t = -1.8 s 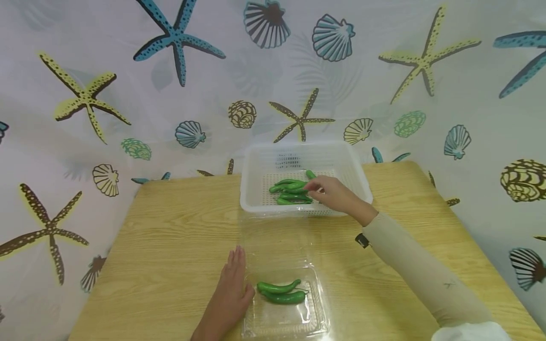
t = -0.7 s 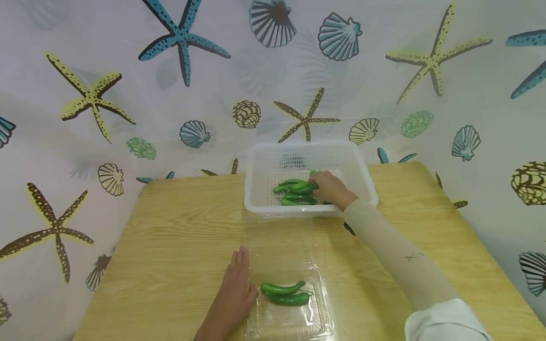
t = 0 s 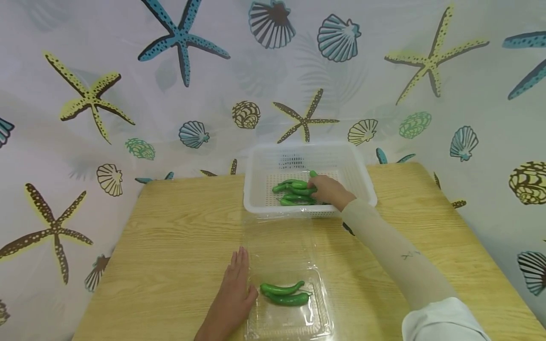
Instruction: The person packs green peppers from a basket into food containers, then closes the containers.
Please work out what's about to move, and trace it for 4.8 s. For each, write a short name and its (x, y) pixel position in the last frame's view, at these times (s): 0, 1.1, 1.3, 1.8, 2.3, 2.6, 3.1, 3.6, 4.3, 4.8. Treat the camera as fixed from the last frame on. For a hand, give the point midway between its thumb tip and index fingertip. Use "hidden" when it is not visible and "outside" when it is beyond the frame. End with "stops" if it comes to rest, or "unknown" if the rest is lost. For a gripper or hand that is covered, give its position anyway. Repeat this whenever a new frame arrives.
pair of long green peppers: (301, 189) (299, 184) (299, 182) (306, 182) (311, 182) (312, 185) (296, 213) (293, 255) (289, 286) (288, 294)
right hand: (309, 192) (304, 181) (306, 180) (313, 179) (318, 177) (319, 180) (307, 205) (303, 240) (300, 272) (296, 279)

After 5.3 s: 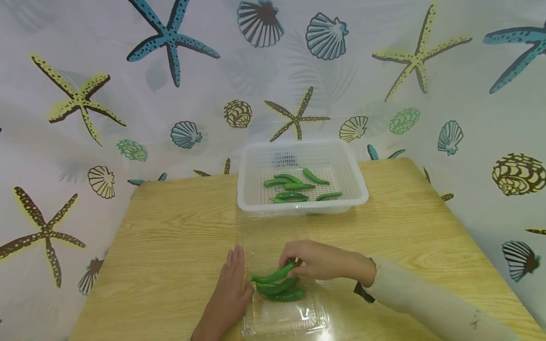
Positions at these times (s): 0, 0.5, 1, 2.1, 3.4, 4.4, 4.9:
pair of long green peppers: (277, 283) (277, 277) (279, 282) (273, 296) stops
right hand: (286, 269) (285, 265) (289, 271) (286, 282) (284, 286) (285, 275) (295, 246)

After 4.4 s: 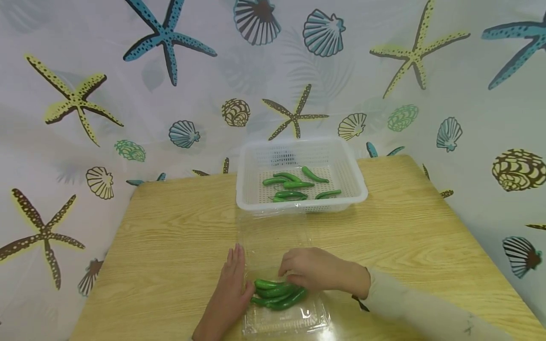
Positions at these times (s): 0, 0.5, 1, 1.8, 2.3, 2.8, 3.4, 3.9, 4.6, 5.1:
thin green pepper: (328, 193) (328, 193) (328, 193) (328, 193) (328, 193) (328, 193) (321, 193) (321, 192) (319, 190) (316, 185)
right hand: (285, 273) (294, 244) (308, 209) (322, 188) (319, 190) (318, 190) (320, 191) (322, 193) (321, 191) (320, 186)

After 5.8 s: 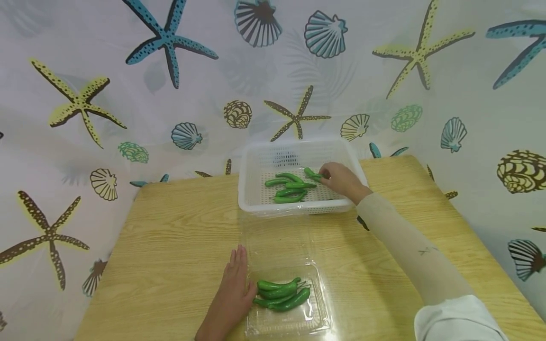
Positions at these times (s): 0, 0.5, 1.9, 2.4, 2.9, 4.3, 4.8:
thin green pepper: (317, 176) (316, 171) (289, 248) (279, 273) (280, 277) (277, 281) (289, 282)
right hand: (320, 179) (319, 174) (296, 248) (286, 270) (282, 275) (283, 275) (285, 232)

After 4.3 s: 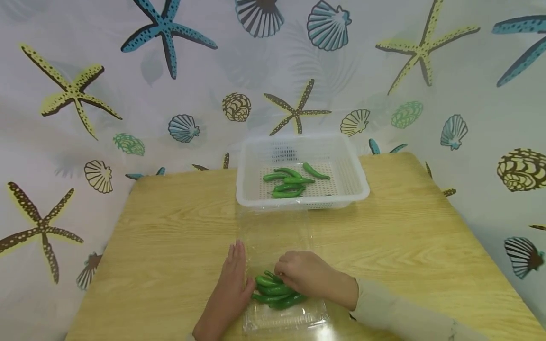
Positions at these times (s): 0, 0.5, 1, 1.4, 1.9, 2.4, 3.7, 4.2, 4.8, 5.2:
thin green pepper: (275, 277) (287, 279) stops
pair of short green peppers: (288, 190) (288, 190) (288, 190) (288, 190) (288, 190) (283, 191) (280, 192) (280, 191) (283, 182) (287, 174)
right hand: (281, 271) (284, 228) (296, 188) (298, 185) (289, 183) (288, 183) (287, 191) (286, 187) (292, 178) (298, 172)

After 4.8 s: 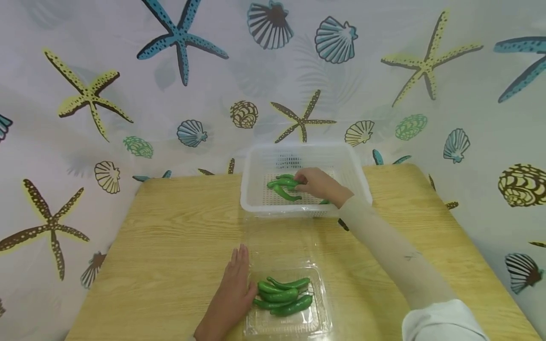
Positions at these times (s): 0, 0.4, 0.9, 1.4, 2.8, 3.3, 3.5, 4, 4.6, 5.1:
pair of short green peppers: (288, 189) (292, 181) (288, 186) (286, 209) (286, 282) (282, 288) (282, 290) (284, 293) stops
right hand: (295, 184) (302, 179) (300, 185) (299, 204) (298, 268) (290, 276) (290, 277) (291, 281) (290, 283) (291, 269)

